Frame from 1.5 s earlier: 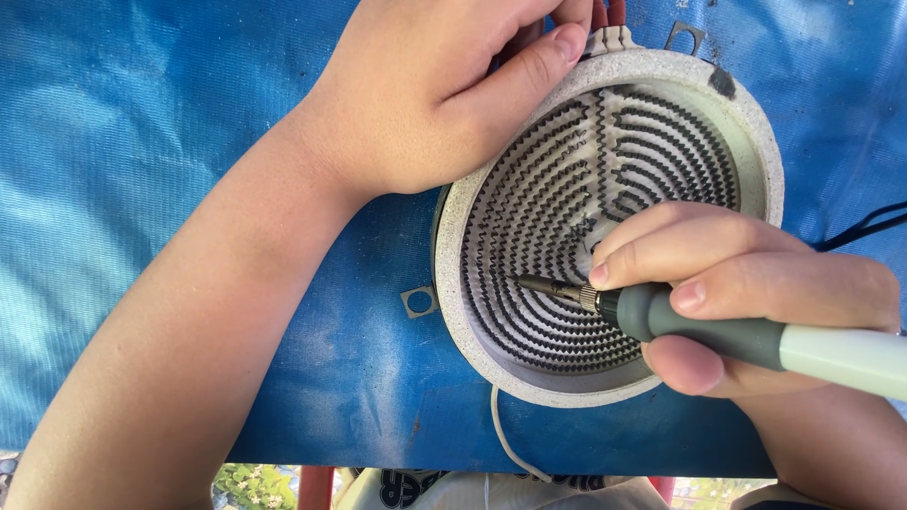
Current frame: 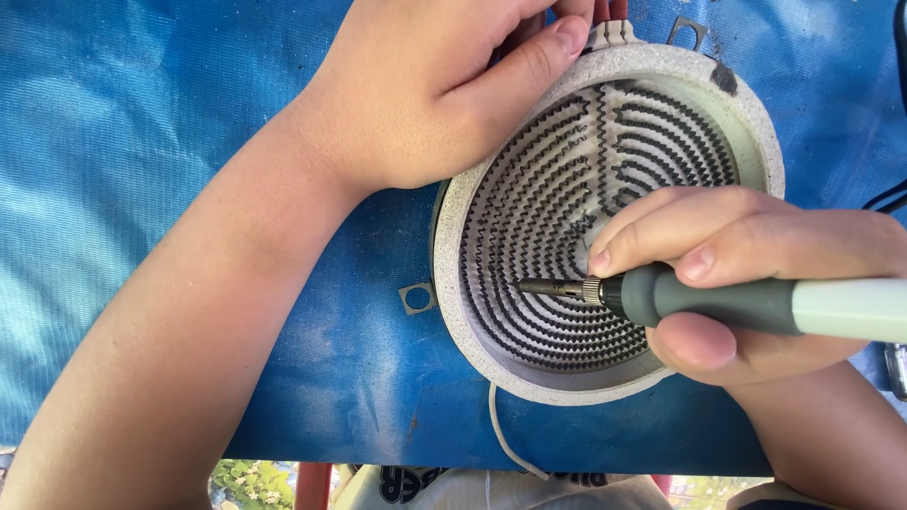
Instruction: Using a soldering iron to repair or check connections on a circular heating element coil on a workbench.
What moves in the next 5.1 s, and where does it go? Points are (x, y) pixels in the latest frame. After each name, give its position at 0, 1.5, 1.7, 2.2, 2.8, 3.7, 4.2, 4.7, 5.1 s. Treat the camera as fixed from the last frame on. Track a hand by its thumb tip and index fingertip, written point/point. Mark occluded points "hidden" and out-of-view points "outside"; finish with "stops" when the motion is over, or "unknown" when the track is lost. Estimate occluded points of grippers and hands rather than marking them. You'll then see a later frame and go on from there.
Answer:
soldering iron with white handle and gray grip: (794, 306) outside outside outside (761, 361) (663, 440) (719, 488) (821, 460) (858, 427)
left hand: (571, 20)/(574, 47) (563, 35)/(551, 62) (563, 37)/(557, 63) (574, 42)/(553, 61) (569, 45)/(553, 66) (572, 36)/(551, 60) stops
right hand: (684, 338)/(694, 266) outside/(861, 101) outside (868, 342)/(906, 267) (677, 323)/(703, 298) (590, 383)/(605, 380) (647, 467)/(638, 424) (755, 458)/(725, 411) (792, 423)/(759, 388)

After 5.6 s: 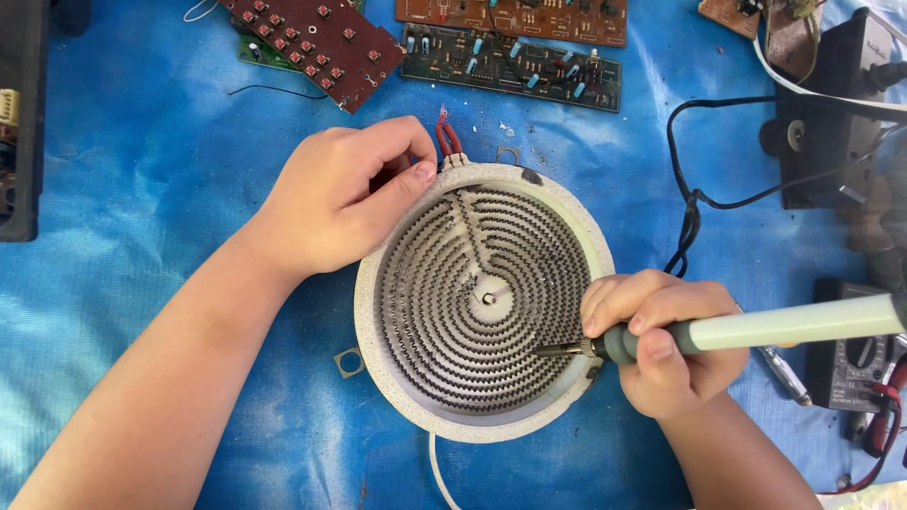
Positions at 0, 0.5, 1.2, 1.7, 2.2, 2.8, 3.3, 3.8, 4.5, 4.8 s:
soldering iron with white handle and gray grip: (692, 336) (720, 289) (748, 265) (742, 276) (737, 294) (732, 300) (724, 308) (711, 308) (677, 285) (684, 283)
right hand: (654, 332)/(637, 327) (681, 282)/(665, 276) (716, 245)/(704, 243) (706, 259)/(704, 250) (697, 274)/(698, 259) (698, 283)/(699, 266) (675, 299)/(687, 269) (659, 307)/(681, 271) (612, 282)/(637, 250) (617, 277)/(639, 256)

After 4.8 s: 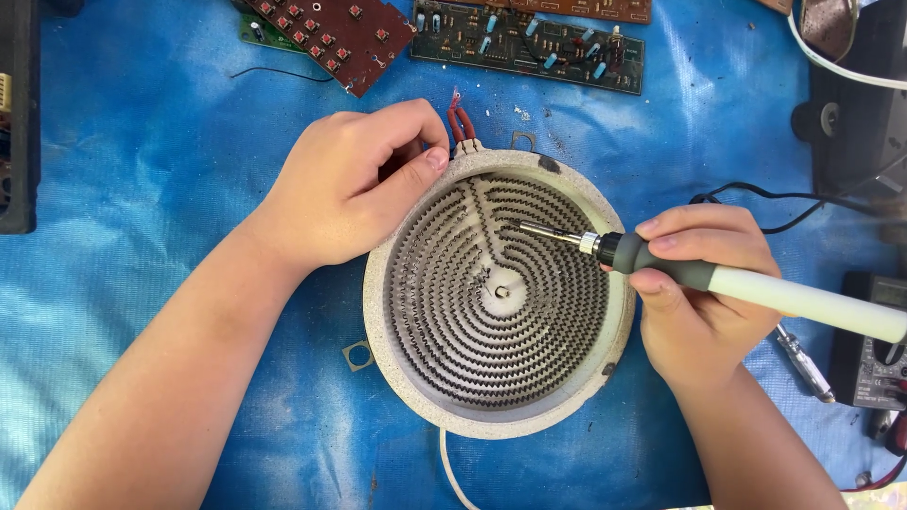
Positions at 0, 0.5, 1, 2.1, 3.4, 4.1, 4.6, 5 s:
soldering iron with white handle and gray grip: (711, 278) (706, 271) (733, 268) (761, 272) (777, 289) (764, 294) (804, 295) (717, 300)
right hand: (639, 271)/(662, 248) (634, 260)/(659, 243) (664, 245)/(681, 240) (699, 236)/(706, 243) (718, 251)/(720, 255) (709, 249)/(704, 271) (758, 263)/(737, 271) (648, 295)/(671, 263)

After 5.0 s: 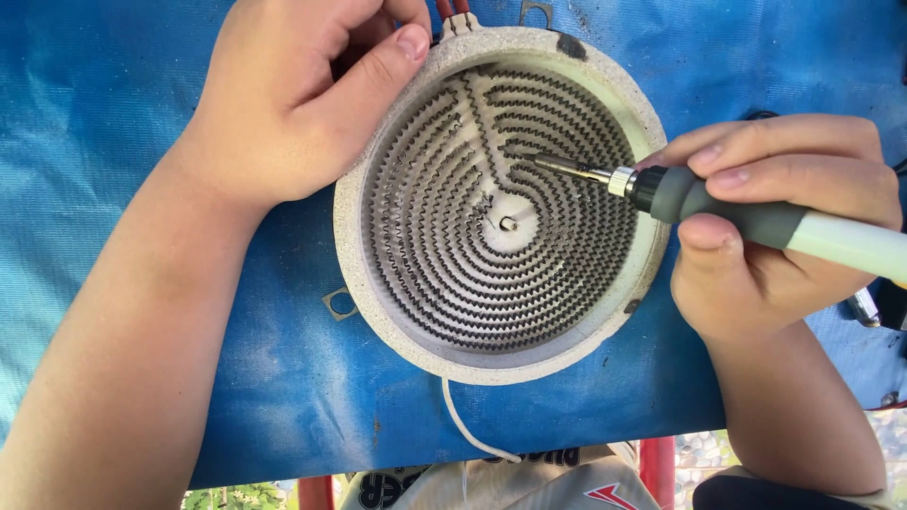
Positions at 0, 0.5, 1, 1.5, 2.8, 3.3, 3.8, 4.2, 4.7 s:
soldering iron with white handle and gray grip: (796, 229) (790, 223) (817, 225) (874, 220) (690, 307) (671, 281) (841, 225) (798, 250) (877, 269)
left hand: (414, 38)/(415, 61) (417, 42)/(418, 61) (416, 39)/(413, 66) (413, 40)/(391, 73) unknown
right hand: (701, 225)/(733, 180) (692, 217)/(724, 174) (719, 215)/(745, 179) (829, 180)/(781, 202) (611, 312)/(614, 268) (593, 272)/(605, 243) (789, 212)/(774, 173) (781, 230)/(780, 188) (869, 297)/(818, 231)

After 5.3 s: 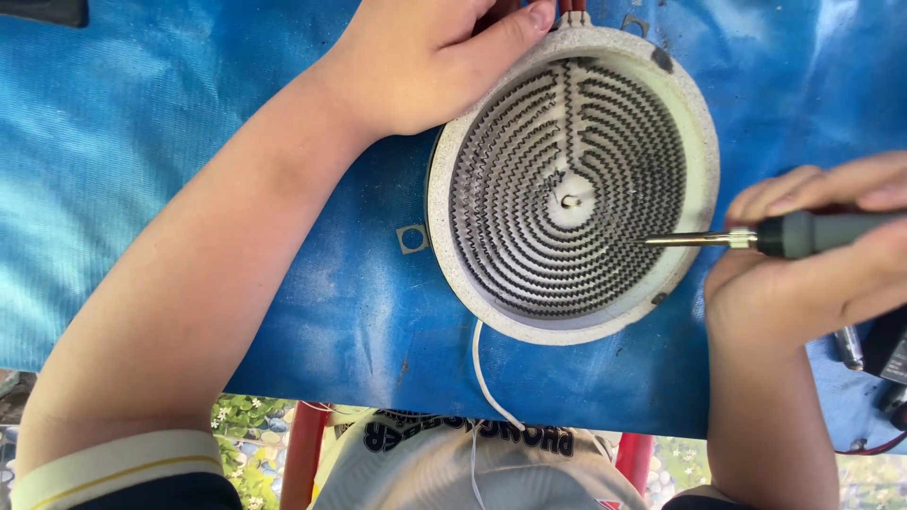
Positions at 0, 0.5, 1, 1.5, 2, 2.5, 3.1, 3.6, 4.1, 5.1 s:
soldering iron with white handle and gray grip: (896, 231) (803, 238) (800, 230) (776, 241) (769, 235) (766, 234) (803, 217) (807, 211) (790, 251) (743, 264)
left hand: (542, 10)/(539, 30) (540, 16)/(531, 39) (541, 18)/(529, 41) (542, 17)/(535, 43) (547, 18)/(542, 45) (543, 20)/(526, 50) (544, 19)/(531, 48) (547, 18)/(533, 46) (546, 18)/(536, 42) (557, 21)/(539, 41)
right hand: outside/(838, 215) (788, 218)/(753, 226) (781, 216)/(747, 224) (754, 240)/(726, 225) (744, 234)/(719, 217) (728, 218)/(719, 221) (782, 187)/(758, 203) (788, 178)/(766, 196) (732, 271)/(727, 234) (676, 270)/(684, 248)

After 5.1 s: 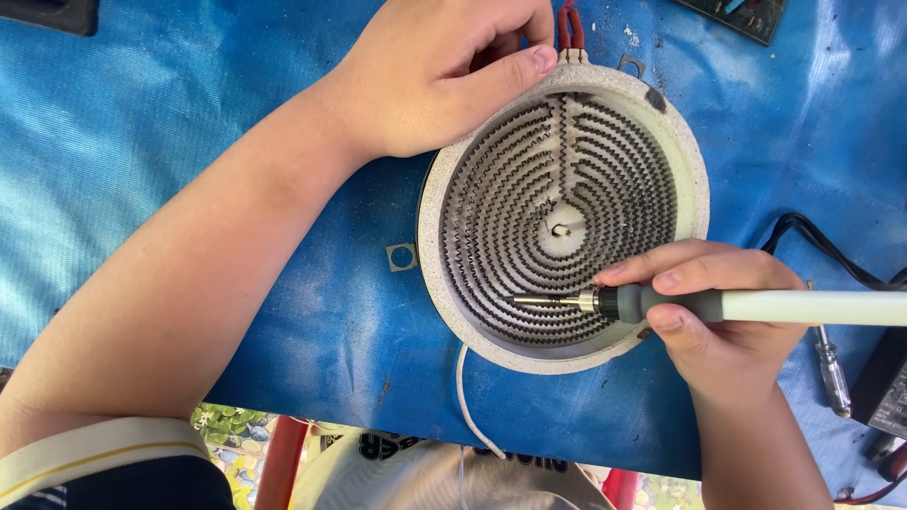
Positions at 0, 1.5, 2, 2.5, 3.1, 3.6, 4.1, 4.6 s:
soldering iron with white handle and gray grip: (723, 305) (763, 280) (772, 273) (752, 276) (699, 293) (726, 290) (726, 290) (748, 298)
right hand: (656, 306)/(666, 284) (710, 273)/(722, 248) (727, 258)/(744, 234) (704, 259)/(715, 241) (642, 277)/(654, 262) (667, 273)/(679, 251) (680, 272)/(691, 256) (705, 277)/(713, 255)

